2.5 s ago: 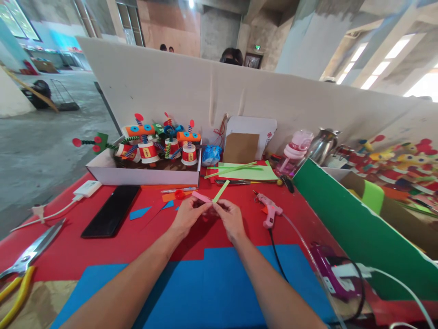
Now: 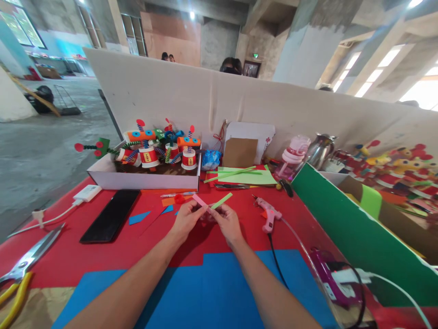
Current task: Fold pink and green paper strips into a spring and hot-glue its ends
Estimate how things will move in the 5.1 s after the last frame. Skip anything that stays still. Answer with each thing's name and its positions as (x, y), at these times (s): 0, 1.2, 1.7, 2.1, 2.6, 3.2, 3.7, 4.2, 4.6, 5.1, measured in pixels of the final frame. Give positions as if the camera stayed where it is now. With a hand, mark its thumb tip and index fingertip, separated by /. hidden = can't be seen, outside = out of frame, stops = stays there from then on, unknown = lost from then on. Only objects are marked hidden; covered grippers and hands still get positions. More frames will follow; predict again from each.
right hand: (208, 209)/(209, 209) (210, 209)/(212, 205) (209, 208)/(211, 209) (209, 208)/(210, 210) (209, 209)/(209, 209) (212, 207)/(212, 208) (213, 207)/(214, 206) (212, 208)/(214, 206) (211, 208)/(213, 207) (216, 203)/(217, 204)

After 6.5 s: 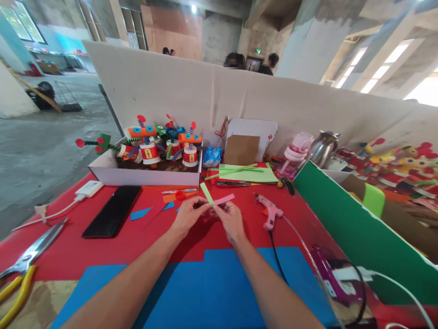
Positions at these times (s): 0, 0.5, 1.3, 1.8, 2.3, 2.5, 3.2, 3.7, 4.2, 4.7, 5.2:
right hand: (212, 204)/(214, 204) (212, 204)/(212, 204) (211, 206)/(212, 201) (213, 205)/(214, 202) (210, 206)/(210, 202) (211, 206)/(211, 203) (213, 204)/(214, 203) (225, 196)/(225, 200) (221, 200)/(223, 201) (213, 206)/(214, 204) (212, 204)/(213, 204)

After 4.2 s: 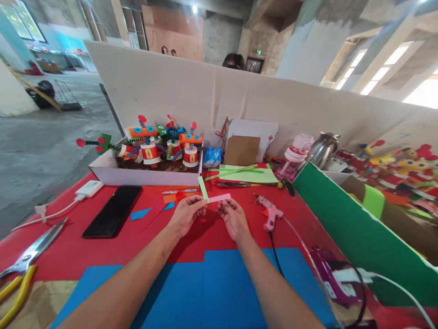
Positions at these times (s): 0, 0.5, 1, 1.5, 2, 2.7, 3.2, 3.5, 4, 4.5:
joined pink and green paper strips: (207, 199) (211, 204) stops
left hand: (209, 201)/(205, 204) (213, 204)/(210, 208) (213, 206)/(209, 208) (215, 208)/(212, 208) (217, 208)/(216, 205) (214, 205)/(209, 207) stops
right hand: (222, 201)/(223, 202) (214, 206)/(215, 205) (213, 205)/(214, 205) (213, 205)/(215, 204) (217, 201)/(219, 203) (211, 206)/(213, 209) (212, 207)/(212, 206) stops

